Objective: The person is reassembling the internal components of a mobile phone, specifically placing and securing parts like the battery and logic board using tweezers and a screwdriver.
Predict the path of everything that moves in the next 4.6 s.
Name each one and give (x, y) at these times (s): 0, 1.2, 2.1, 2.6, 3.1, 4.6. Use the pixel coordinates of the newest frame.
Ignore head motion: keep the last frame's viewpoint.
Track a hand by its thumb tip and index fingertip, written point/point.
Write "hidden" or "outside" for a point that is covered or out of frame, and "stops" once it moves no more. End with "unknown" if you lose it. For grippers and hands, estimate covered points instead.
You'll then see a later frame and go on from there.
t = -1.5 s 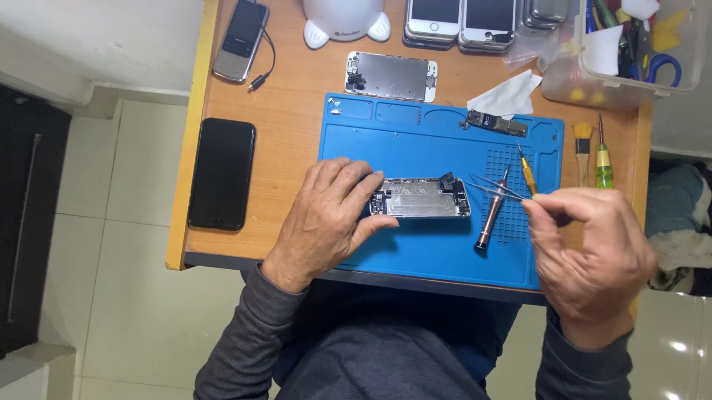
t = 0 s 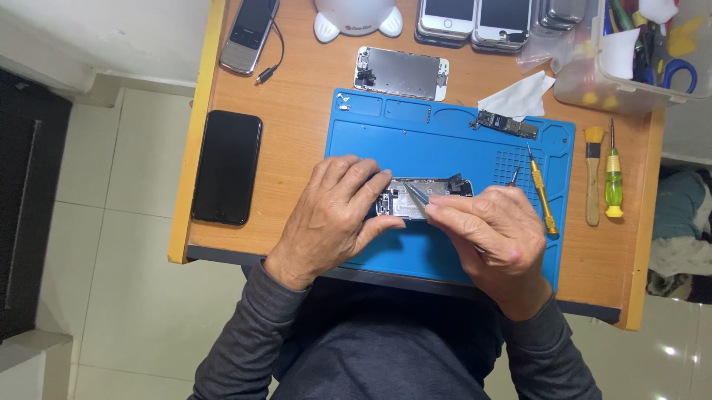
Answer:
metal tweezers: (432, 207) (412, 126) (409, 119) (411, 117) (421, 123) (515, 223)
right hand: (439, 213)/(429, 208) (408, 125)/(412, 121) (404, 119)/(404, 120) (407, 116)/(405, 115) (416, 122)/(419, 120) (492, 254)/(502, 223)

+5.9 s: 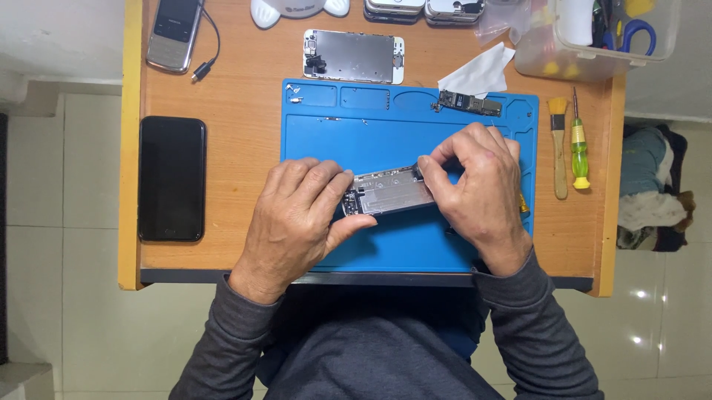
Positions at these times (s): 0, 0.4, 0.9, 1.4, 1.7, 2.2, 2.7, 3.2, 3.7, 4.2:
brown and silver precision screwdriver: (452, 226) (452, 226) (485, 189) (499, 193) (502, 200) (512, 180) (520, 184) (516, 179) (516, 172) (515, 165)
left hand: (377, 223)/(347, 177) (376, 225)/(351, 172) (418, 219)/(412, 181) (401, 216)/(390, 182) (405, 214)/(391, 180) (409, 214)/(392, 179) (408, 209)/(393, 182) (406, 210)/(392, 180) (403, 208)/(408, 193) (399, 209)/(395, 182)
right hand: (425, 159)/(439, 171) (471, 204)/(478, 197) (444, 235)/(450, 216) (499, 231)/(483, 224) (502, 229)/(514, 222) (495, 183)/(519, 163) (495, 185)/(528, 165) (495, 181)/(527, 161) (495, 178)/(527, 152) (496, 175)/(527, 149)

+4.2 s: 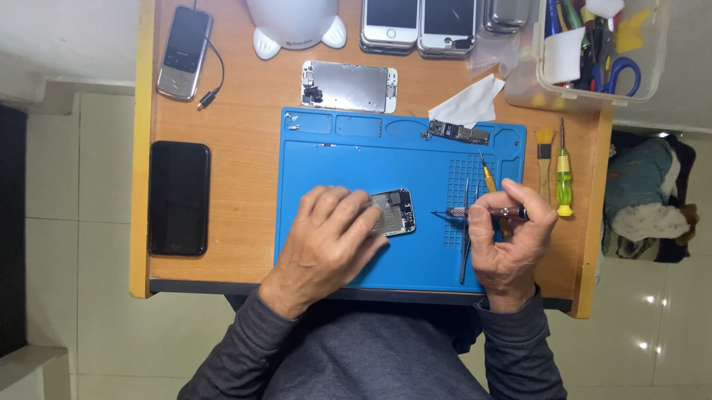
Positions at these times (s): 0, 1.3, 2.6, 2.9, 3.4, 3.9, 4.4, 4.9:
open phone housing: (373, 214) (359, 209) (362, 211) (362, 213) (362, 205) (366, 205) (376, 211) (395, 214)
left hand: (385, 232)/(381, 208) (346, 253)/(336, 206) (344, 241)/(339, 222) (344, 243)/(344, 225) (345, 243)/(336, 217) (358, 247)/(335, 207) (376, 260)/(350, 214) (406, 261)/(389, 237)
right hand: (477, 203)/(507, 181) (479, 206)/(510, 183) (482, 202)/(512, 184) (482, 200)/(511, 183) (482, 200)/(511, 182) (482, 201)/(509, 181) (481, 201)/(511, 177) (469, 202)/(493, 176)

